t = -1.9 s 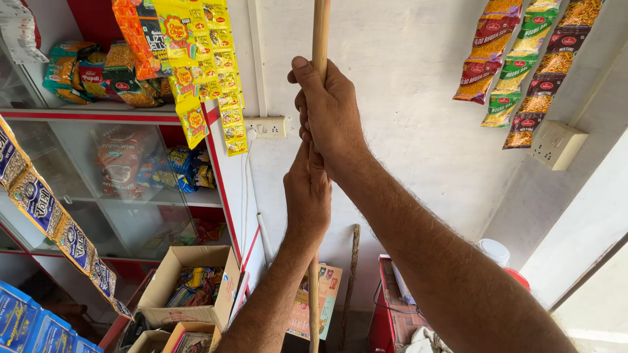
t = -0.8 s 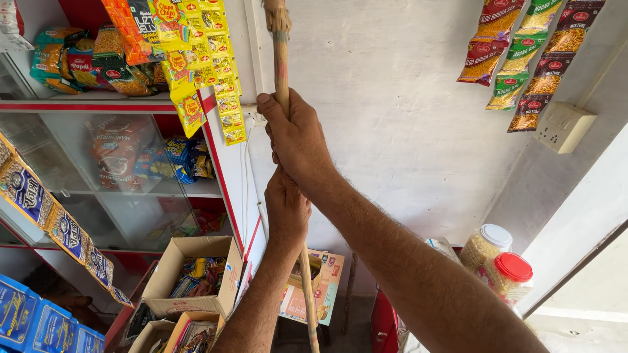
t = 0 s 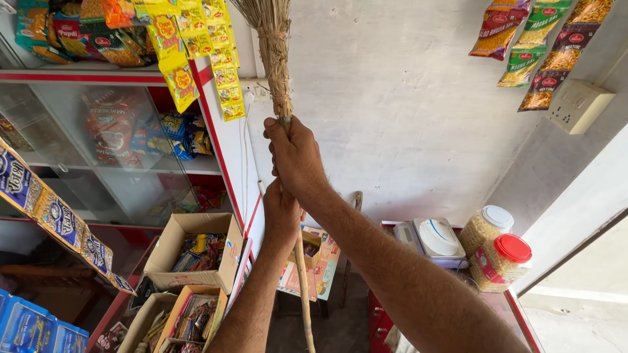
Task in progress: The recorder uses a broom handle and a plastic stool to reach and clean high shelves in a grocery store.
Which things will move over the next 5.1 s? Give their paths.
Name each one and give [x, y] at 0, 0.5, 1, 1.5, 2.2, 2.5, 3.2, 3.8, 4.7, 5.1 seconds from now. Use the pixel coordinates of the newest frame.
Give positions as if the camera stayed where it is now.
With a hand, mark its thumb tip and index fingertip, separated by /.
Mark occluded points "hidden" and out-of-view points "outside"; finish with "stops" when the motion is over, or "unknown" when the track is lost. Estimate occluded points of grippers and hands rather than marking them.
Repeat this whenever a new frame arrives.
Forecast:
long-handled straw broom: [285, 120] [293, 134] [309, 168] [321, 196] [341, 205] [344, 206] [344, 207] [334, 215] [336, 204] [331, 208]
left hand: [292, 174]/[299, 199] [299, 177]/[305, 201] [313, 206]/[318, 226] [326, 230]/[329, 252] [342, 233]/[347, 253] [346, 232]/[352, 255] [345, 230]/[350, 249] [339, 234]/[341, 248] [336, 220]/[341, 233] [334, 228]/[336, 231]
right hand: [270, 119]/[269, 142] [278, 129]/[277, 148] [296, 164]/[296, 183] [310, 192]/[312, 212] [330, 202]/[328, 219] [333, 202]/[331, 219] [337, 204]/[334, 218] [329, 209]/[330, 223] [331, 200]/[330, 210] [324, 205]/[320, 213]

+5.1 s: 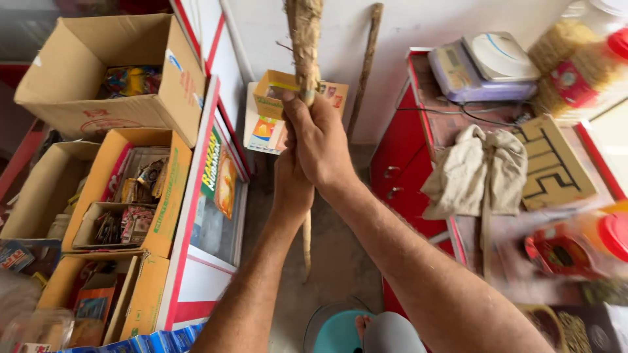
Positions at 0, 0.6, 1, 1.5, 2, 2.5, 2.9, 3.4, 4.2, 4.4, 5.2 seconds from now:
long-handled straw broom: [308, 99] [289, 174] [289, 219] [280, 249] [282, 264] [301, 261] [300, 264] [302, 264] [311, 269] [306, 268] [324, 268]
left hand: [314, 143]/[320, 145] [312, 229]/[304, 222] [315, 272]/[305, 259] [302, 297]/[303, 289] [306, 310]/[303, 304] [322, 304]/[318, 306] [322, 308]/[315, 300] [328, 310]/[314, 295] [333, 313]/[321, 301] [326, 310]/[318, 303] [341, 314]/[332, 309]
right hand: [288, 92]/[279, 113] [260, 183]/[267, 215] [257, 239]/[258, 267] [242, 278]/[253, 317] [244, 305]/[251, 328] [264, 304]/[267, 324] [263, 309]/[267, 331] [262, 316]/[264, 336] [277, 312]/[275, 332] [271, 309]/[269, 329] [291, 308]/[290, 328]

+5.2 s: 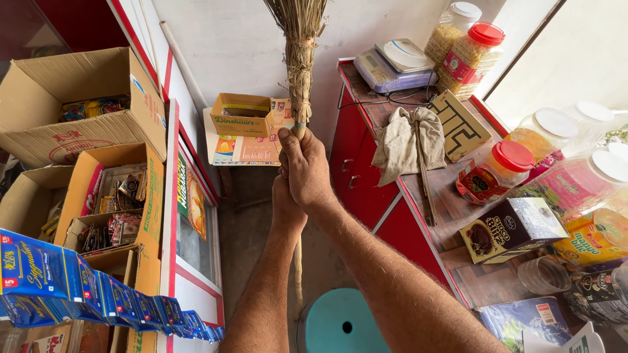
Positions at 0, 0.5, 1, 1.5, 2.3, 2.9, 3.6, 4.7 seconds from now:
long-handled straw broom: [299, 130] [303, 134] [302, 136] [303, 136] [302, 139] [302, 138] [300, 141] [294, 145]
right hand: [282, 128]/[283, 149] [288, 132]/[288, 151] [286, 134]/[284, 153] [288, 134]/[290, 156] [286, 138]/[290, 161] [288, 137]/[292, 161] [288, 140]/[290, 162] [281, 144]/[281, 163]

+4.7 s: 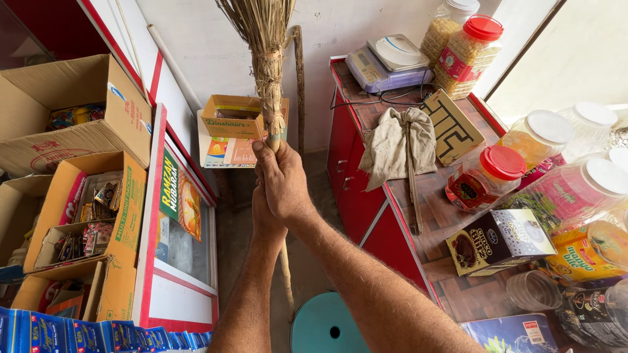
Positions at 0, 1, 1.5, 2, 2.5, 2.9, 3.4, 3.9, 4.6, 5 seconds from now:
long-handled straw broom: [274, 142] [274, 145] [277, 148] [295, 148] [293, 197] [268, 286] outside outside outside outside
left hand: [298, 185]/[288, 178] [295, 189]/[286, 182] [291, 184]/[291, 188] [301, 186]/[303, 178] [307, 224]/[280, 197] [296, 294]/[266, 276] outside outside outside outside
right hand: [256, 140]/[258, 160] [256, 145]/[260, 168] [260, 150]/[263, 172] [275, 149]/[280, 176] [280, 213]/[302, 237] [262, 323]/[293, 334] outside outside outside outside

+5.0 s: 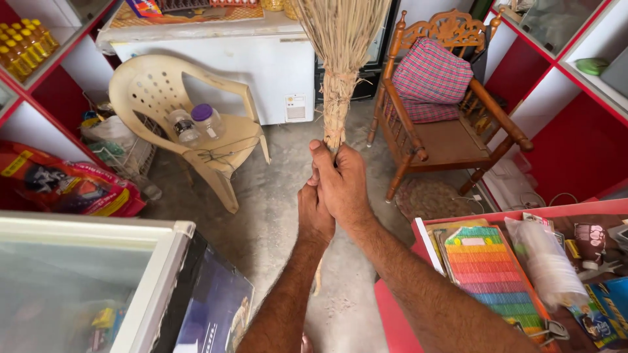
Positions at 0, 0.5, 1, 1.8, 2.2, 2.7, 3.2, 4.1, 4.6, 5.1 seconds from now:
long-handled straw broom: [332, 146] [273, 94] [254, 79] [240, 28] [238, 17] [221, 14] [218, 19] [224, 22] [223, 21] [214, 19]
left hand: [327, 175]/[336, 183] [275, 120]/[286, 129] [251, 102]/[265, 108] [241, 51]/[259, 74] [239, 39]/[255, 64] [226, 38]/[240, 58] [233, 44]/[234, 49] [241, 53]/[246, 63] [241, 50]/[247, 60] [233, 46]/[237, 56]
right hand: [314, 144]/[316, 170] [252, 87]/[257, 109] [233, 71]/[240, 92] [228, 20]/[236, 40] [226, 8]/[236, 29] [212, 4]/[223, 21] [214, 5]/[227, 22] [222, 9]/[234, 24] [221, 11]/[232, 26] [213, 8]/[225, 25]

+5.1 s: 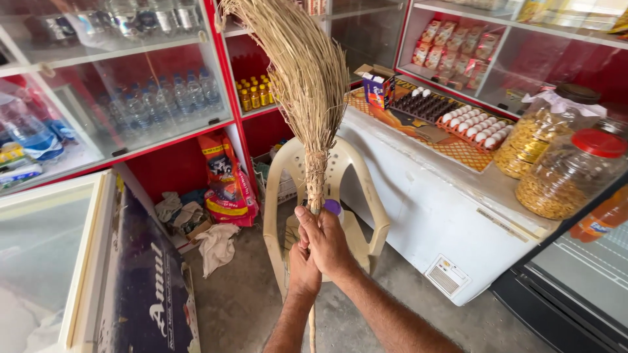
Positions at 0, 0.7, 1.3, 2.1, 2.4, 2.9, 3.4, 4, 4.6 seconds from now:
long-handled straw broom: [315, 206] [275, 223] [150, 277] [7, 284] [16, 279] [48, 250] [56, 242] [20, 245] [6, 243]
left hand: [322, 238]/[325, 246] [291, 248]/[294, 252] [174, 293]/[187, 294] [33, 306]/[52, 294] [46, 306]/[61, 304] [86, 297]/[86, 298] [94, 291]/[95, 295] [68, 288]/[56, 285] outside
right hand: [298, 209]/[303, 230] [260, 231]/[279, 259] [125, 289]/[150, 313] outside/[12, 299] [15, 300]/[23, 293] [54, 274]/[61, 264] [58, 273]/[77, 245] [1, 265]/[27, 247] outside

